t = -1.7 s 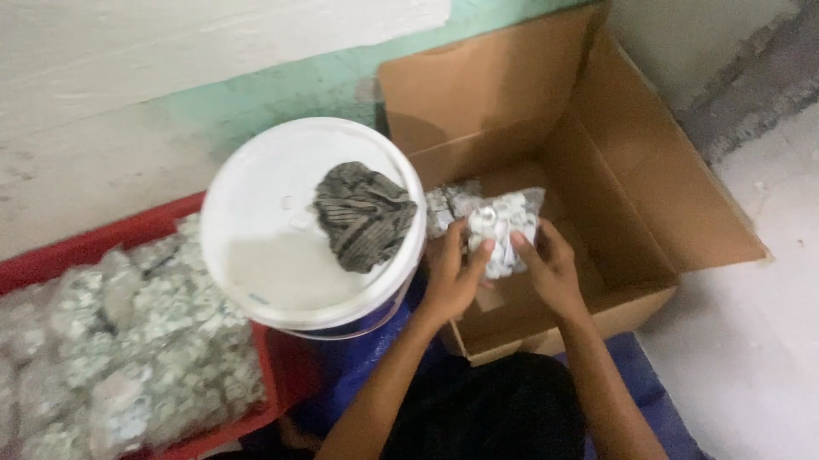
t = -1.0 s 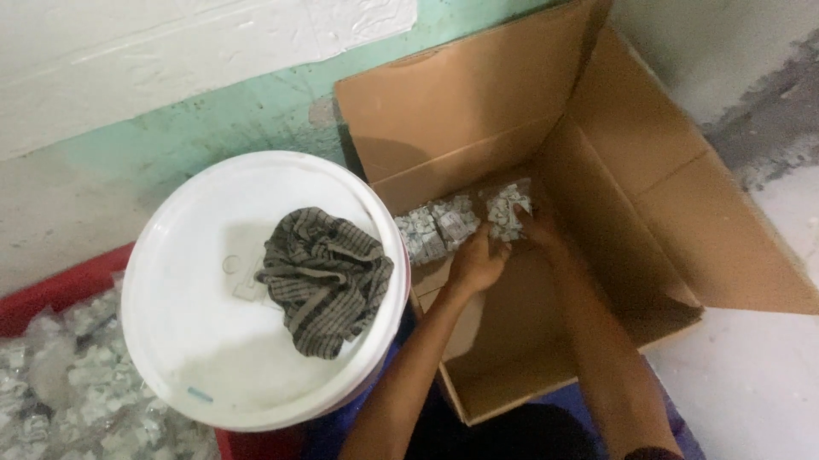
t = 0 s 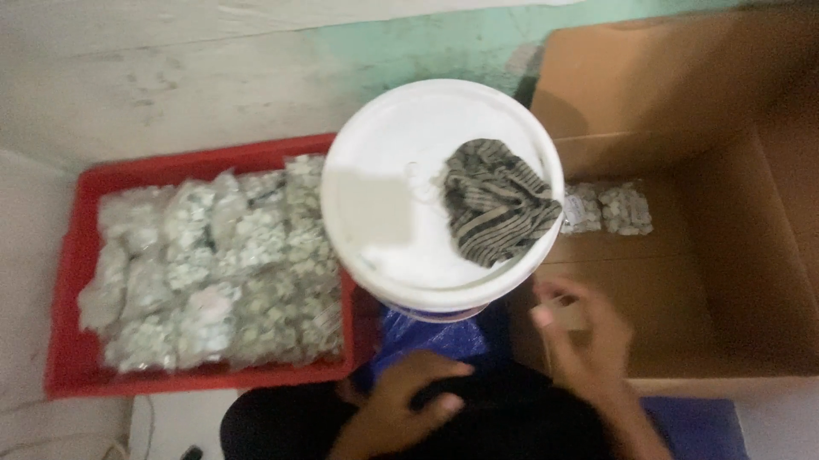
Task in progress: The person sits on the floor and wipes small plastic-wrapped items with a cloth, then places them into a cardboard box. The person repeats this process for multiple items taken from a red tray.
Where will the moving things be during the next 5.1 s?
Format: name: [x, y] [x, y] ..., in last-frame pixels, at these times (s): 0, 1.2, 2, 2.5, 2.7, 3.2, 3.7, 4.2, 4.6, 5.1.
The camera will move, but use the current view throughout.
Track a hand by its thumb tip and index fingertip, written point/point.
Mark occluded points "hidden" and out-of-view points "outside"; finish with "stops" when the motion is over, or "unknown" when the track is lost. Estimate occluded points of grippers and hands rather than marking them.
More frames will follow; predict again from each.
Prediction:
clear bag of white pieces with pink label: [209, 322] [252, 292] [385, 239] [382, 243] [390, 243] [384, 246] [398, 232] [389, 246] [390, 245] [387, 256]
dark striped cloth: [498, 202] [498, 202] [465, 213] [425, 205] [437, 245] [439, 204] [452, 254] [441, 187] [455, 252] [464, 211]
left hand: [456, 401]/[465, 372] [302, 296]/[269, 256] [415, 238]/[393, 196] [422, 243]/[396, 193] [428, 271]/[402, 195] [428, 275]/[398, 198] [420, 266]/[405, 195] [422, 267]/[401, 201] [422, 261]/[397, 197] [422, 260]/[386, 225]
right hand: [541, 311]/[547, 287] [293, 290]/[306, 278] [458, 208]/[463, 187] [422, 212]/[419, 184] [438, 270]/[424, 241] [417, 197]/[413, 169] [444, 277]/[419, 244] [422, 184]/[411, 155] [459, 268]/[435, 242] [448, 168]/[451, 156]

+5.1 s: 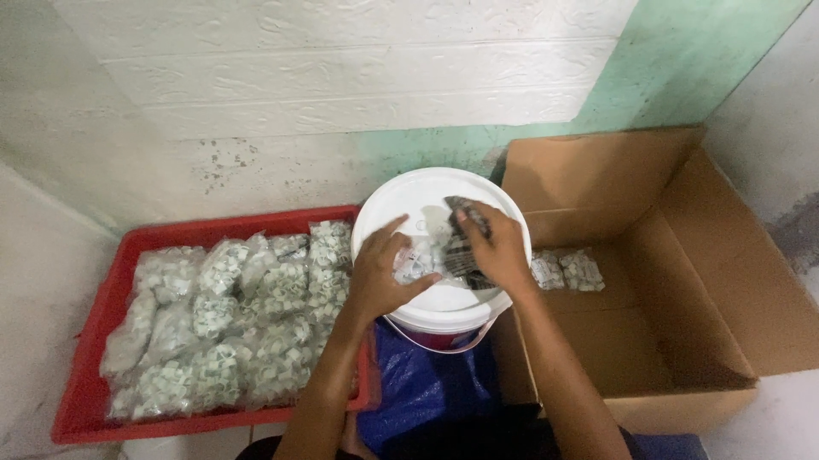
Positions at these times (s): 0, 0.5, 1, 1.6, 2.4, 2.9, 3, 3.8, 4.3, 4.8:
dark striped cloth: [468, 241] [469, 262] [462, 241] [474, 267] [474, 271] [471, 236] [461, 241] [466, 247] [473, 274] [467, 240]
left hand: [437, 278]/[409, 251] [436, 283]/[420, 243] [434, 286]/[421, 244] [434, 284]/[419, 244] [434, 284]/[418, 245] [426, 279]/[408, 261] [432, 279]/[404, 264] [439, 301]/[424, 229] [433, 296]/[422, 234] [439, 301]/[423, 231]
right hand: [458, 206]/[458, 199] [454, 297]/[433, 272] [434, 232]/[429, 217] [456, 290]/[438, 267] [457, 299]/[437, 280] [470, 198]/[467, 194] [441, 217]/[445, 211] [428, 245]/[424, 223] [452, 308]/[432, 282] [430, 233]/[427, 218]

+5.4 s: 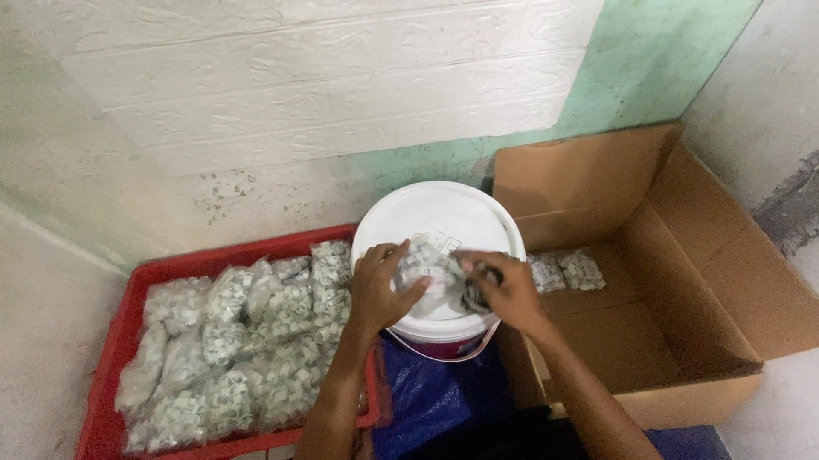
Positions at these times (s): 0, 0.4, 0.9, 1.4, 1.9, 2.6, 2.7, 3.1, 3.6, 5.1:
dark striped cloth: [477, 282] [488, 239] [480, 274] [479, 257] [476, 265] [482, 266] [481, 266] [455, 246] [439, 242] [460, 275]
left hand: [429, 282]/[409, 243] [436, 293]/[405, 257] [436, 296]/[425, 257] [436, 298]/[424, 257] [434, 295]/[423, 255] [430, 275]/[414, 249] [429, 266]/[412, 244] [396, 257]/[399, 274] [435, 286]/[415, 243] [433, 305]/[415, 238]
right hand: [465, 271]/[460, 256] [493, 212]/[487, 209] [459, 311]/[440, 290] [429, 255]/[421, 235] [444, 292]/[430, 262] [467, 291]/[452, 253] [468, 267]/[458, 237] [441, 237]/[448, 210] [427, 234]/[422, 217] [445, 301]/[417, 274]

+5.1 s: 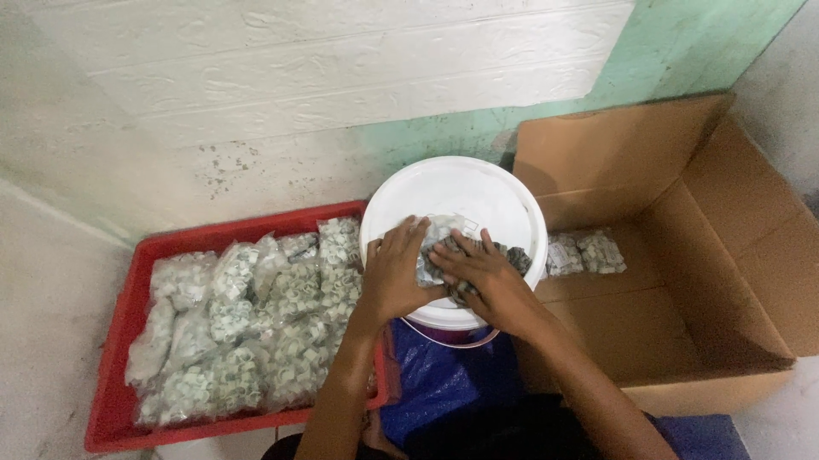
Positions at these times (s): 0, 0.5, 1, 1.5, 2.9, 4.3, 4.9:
dark striped cloth: [476, 263] [491, 218] [479, 216] [484, 266] [465, 231] [466, 223] [492, 258]
left hand: [445, 293]/[428, 221] [426, 279]/[419, 217] [445, 278]/[434, 229] [440, 272]/[434, 229] [411, 264]/[416, 221] [443, 276]/[418, 229] [401, 260]/[413, 217]
right hand: [458, 290]/[429, 262] [492, 188]/[487, 180] [478, 188]/[471, 174] [473, 295]/[452, 267] [467, 214]/[461, 204] [423, 215]/[419, 204] [478, 284]/[466, 249]

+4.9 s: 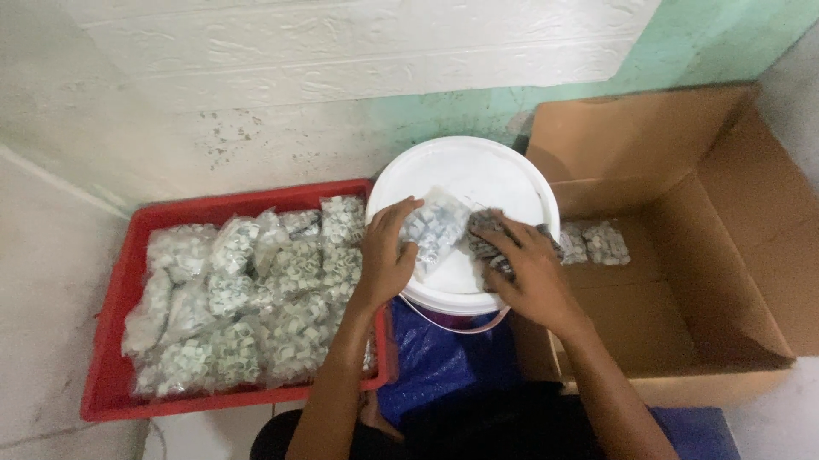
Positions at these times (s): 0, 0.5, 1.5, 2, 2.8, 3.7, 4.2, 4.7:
clear bag of white pieces with pink label: [434, 229] [432, 234] [429, 232] [439, 226] [430, 234] [423, 241] [441, 233] [449, 235]
dark striped cloth: [504, 244] [467, 210] [473, 212] [497, 256] [468, 213] [453, 216] [498, 249] [504, 233]
left hand: [409, 242]/[424, 197] [449, 256]/[433, 208] [444, 257]/[420, 204] [436, 254]/[425, 207] [452, 261]/[421, 211] [445, 265]/[402, 196] [457, 274]/[423, 207] [452, 260]/[460, 240]
right hand: [487, 270]/[478, 233] [433, 208]/[432, 196] [442, 219]/[430, 199] [479, 267]/[471, 254] [437, 226]/[429, 218] [419, 243]/[410, 226] [494, 234]/[504, 257] [516, 227]/[517, 200]

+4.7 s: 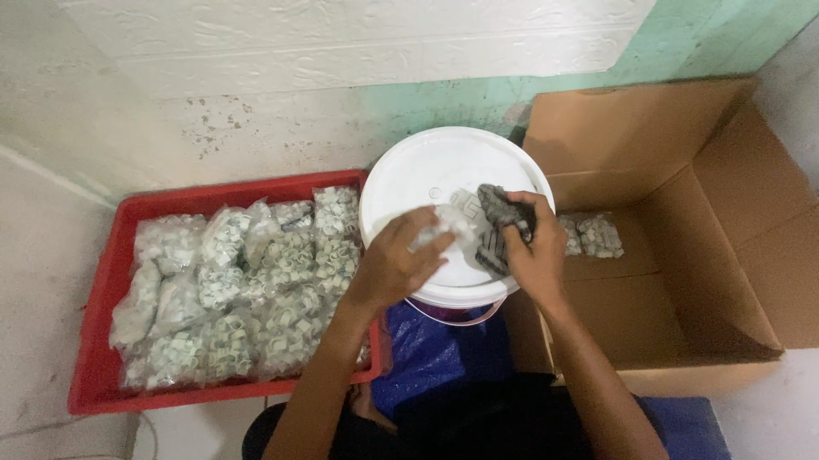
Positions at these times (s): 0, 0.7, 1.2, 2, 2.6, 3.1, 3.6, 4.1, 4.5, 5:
dark striped cloth: [500, 227] [462, 203] [473, 233] [472, 241] [466, 214] [472, 230] [475, 211] [479, 238] [483, 201] [498, 234]
left hand: [447, 255]/[456, 235] [455, 256]/[431, 210] [443, 265]/[434, 195] [452, 269]/[435, 182] [443, 265]/[417, 175] [457, 268]/[442, 203] [453, 273]/[439, 202] [450, 276]/[442, 197] [446, 256]/[427, 224] [447, 253]/[447, 213]
right hand: [512, 222]/[514, 195] [433, 202]/[428, 184] [459, 257]/[450, 242] [456, 276]/[447, 266] [428, 213]/[419, 201] [450, 236]/[436, 222] [445, 194]/[443, 184] [458, 258]/[443, 241] [463, 186]/[456, 170] [478, 264]/[467, 254]

